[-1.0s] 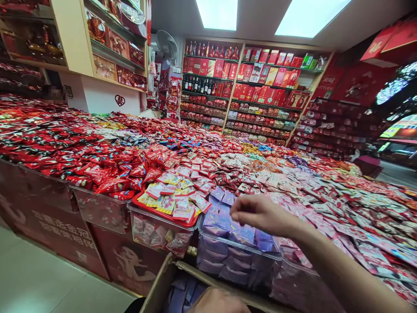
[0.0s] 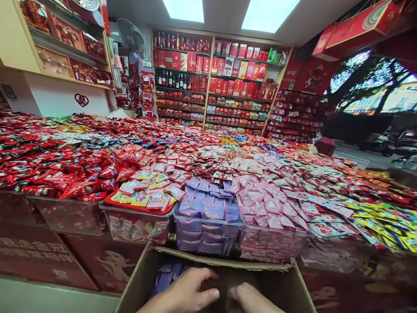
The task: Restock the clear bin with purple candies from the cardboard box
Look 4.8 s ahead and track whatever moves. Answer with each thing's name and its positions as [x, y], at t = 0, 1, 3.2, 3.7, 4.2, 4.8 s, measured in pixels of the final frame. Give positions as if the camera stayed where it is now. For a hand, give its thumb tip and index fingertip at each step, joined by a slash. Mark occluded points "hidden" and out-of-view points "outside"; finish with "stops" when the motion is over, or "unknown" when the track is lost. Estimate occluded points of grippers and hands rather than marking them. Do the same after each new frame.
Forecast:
left hand: [217, 300]/[221, 283] [222, 267]/[221, 244] unknown
right hand: outside [220, 303]/[222, 285] unknown

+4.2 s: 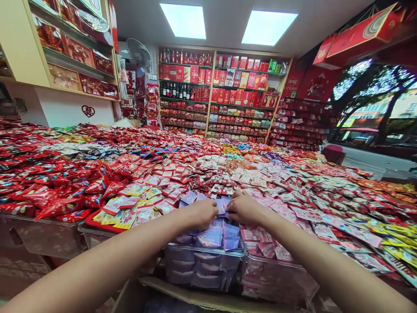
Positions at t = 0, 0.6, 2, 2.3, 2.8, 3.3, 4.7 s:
purple candy packet: [222, 206] [224, 207] [221, 206] [219, 205] [215, 200] [213, 203] [213, 204]
left hand: [216, 219]/[216, 217] [218, 214]/[217, 208] [219, 211]/[217, 204] [220, 211]/[215, 200] [217, 213]/[214, 200] [207, 215]/[215, 195] [209, 215]/[216, 196]
right hand: [229, 217]/[233, 215] [229, 219]/[232, 214] [229, 212]/[227, 208] [231, 210]/[228, 211] [218, 218]/[218, 207] stops

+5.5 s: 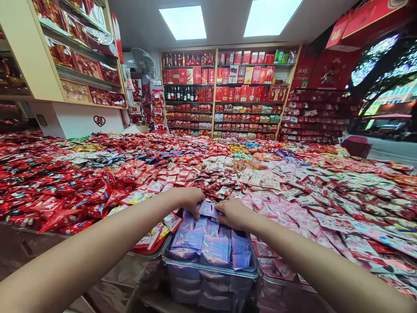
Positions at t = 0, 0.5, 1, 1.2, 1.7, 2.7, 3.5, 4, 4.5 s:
purple candy packet: [208, 209] [212, 211] [217, 215] [217, 215] [217, 214] [231, 216] [215, 227] hidden hidden
left hand: [198, 220]/[201, 207] [214, 223]/[211, 212] [219, 227]/[218, 215] [219, 227]/[215, 217] [216, 224]/[211, 219] [227, 225]/[223, 219] [182, 300]/[193, 298] [195, 213]/[194, 208] [205, 215]/[203, 210]
right hand: [218, 221]/[219, 216] [216, 219]/[217, 215] [225, 215]/[221, 214] [227, 218]/[224, 220] [227, 219]/[225, 221] [240, 225]/[240, 218] outside [206, 224]/[206, 221] [208, 216]/[208, 212]

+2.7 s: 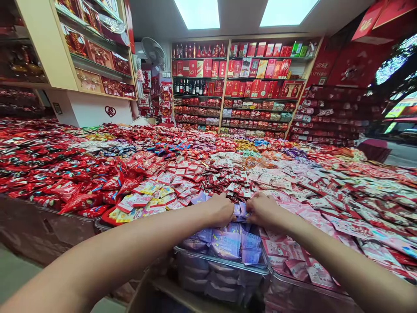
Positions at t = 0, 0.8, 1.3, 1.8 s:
purple candy packet: [240, 211] [230, 220] hidden hidden
left hand: [236, 220]/[231, 214] [197, 288]/[207, 287] [204, 206]/[203, 201] [213, 208]/[212, 203]
right hand: [249, 221]/[248, 215] outside [215, 217]/[214, 214] [217, 209]/[216, 206]

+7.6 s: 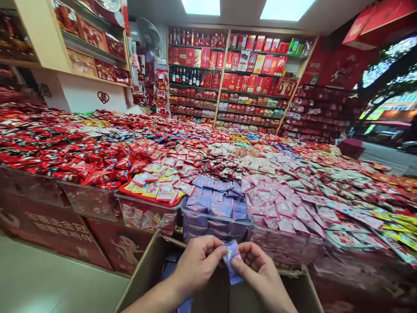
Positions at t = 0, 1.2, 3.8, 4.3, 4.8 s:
purple candy packet: [233, 262] [224, 251] hidden hidden hidden
left hand: [228, 250]/[230, 257] [224, 254]/[221, 249] unknown

